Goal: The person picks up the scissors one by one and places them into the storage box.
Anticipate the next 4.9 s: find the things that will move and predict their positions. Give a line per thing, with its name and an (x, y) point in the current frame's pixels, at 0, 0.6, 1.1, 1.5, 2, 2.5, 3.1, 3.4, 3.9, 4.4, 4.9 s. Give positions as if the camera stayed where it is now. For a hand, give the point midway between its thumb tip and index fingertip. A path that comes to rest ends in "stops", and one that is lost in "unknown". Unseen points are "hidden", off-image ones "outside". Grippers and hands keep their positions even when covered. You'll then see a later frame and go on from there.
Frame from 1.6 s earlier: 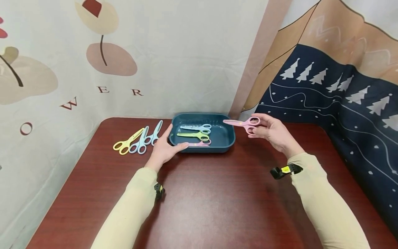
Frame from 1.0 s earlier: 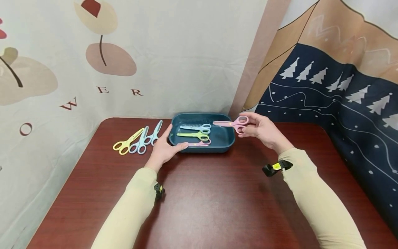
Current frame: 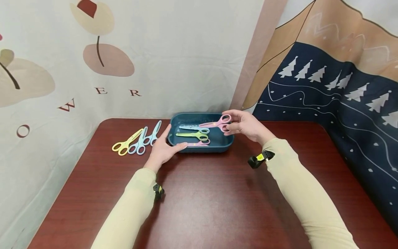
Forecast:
pink scissors: (216, 124) (210, 124) (204, 127) (200, 129) (197, 132) (197, 137) (193, 141) stops
right hand: (219, 121) (211, 120) (205, 122) (200, 125) (198, 127) (200, 130) (207, 127) (214, 124) (225, 121) (225, 127) (220, 134)

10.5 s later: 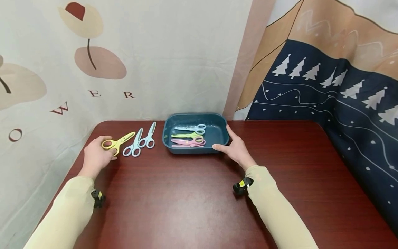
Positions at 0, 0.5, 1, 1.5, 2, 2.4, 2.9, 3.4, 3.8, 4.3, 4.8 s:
yellow scissors: (118, 142) (118, 139) (123, 135) (129, 132) (137, 127) (145, 125) (152, 122) (159, 118) (166, 116) (176, 114) (184, 115)
left hand: (108, 145) (107, 140) (111, 136) (117, 132) (126, 128) (133, 125) (140, 121) (148, 117) (155, 114) (165, 113) (174, 112)

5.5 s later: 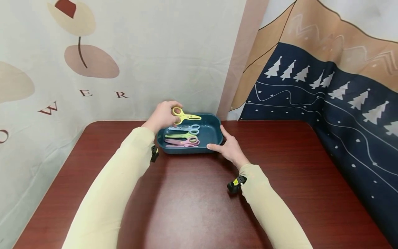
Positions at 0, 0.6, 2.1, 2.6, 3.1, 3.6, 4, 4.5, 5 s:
yellow scissors: (185, 116) (193, 118) (194, 126) (199, 128) stops
left hand: (176, 113) (183, 115) (183, 119) (177, 117) (166, 116) (154, 118) (146, 121) (136, 125) (127, 130)

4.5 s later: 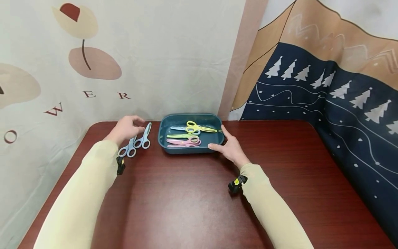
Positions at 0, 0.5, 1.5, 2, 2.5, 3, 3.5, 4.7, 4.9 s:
light blue scissors: (131, 144) (131, 144) (131, 143) (131, 142) (130, 142) (130, 140) (132, 141) (131, 131) (134, 130)
left hand: (138, 125) (130, 130) (123, 144) (124, 149) (124, 151) (123, 150) (123, 145) (121, 132) (122, 131)

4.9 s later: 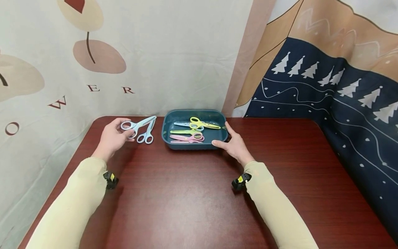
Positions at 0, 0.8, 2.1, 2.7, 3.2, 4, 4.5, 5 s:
light blue scissors: (137, 125) (146, 121) (159, 116) (167, 115) (172, 116) (181, 119) (187, 119) (193, 121)
left hand: (126, 126) (134, 121) (147, 114) (155, 114) (160, 114) (170, 117) (176, 116) (183, 118)

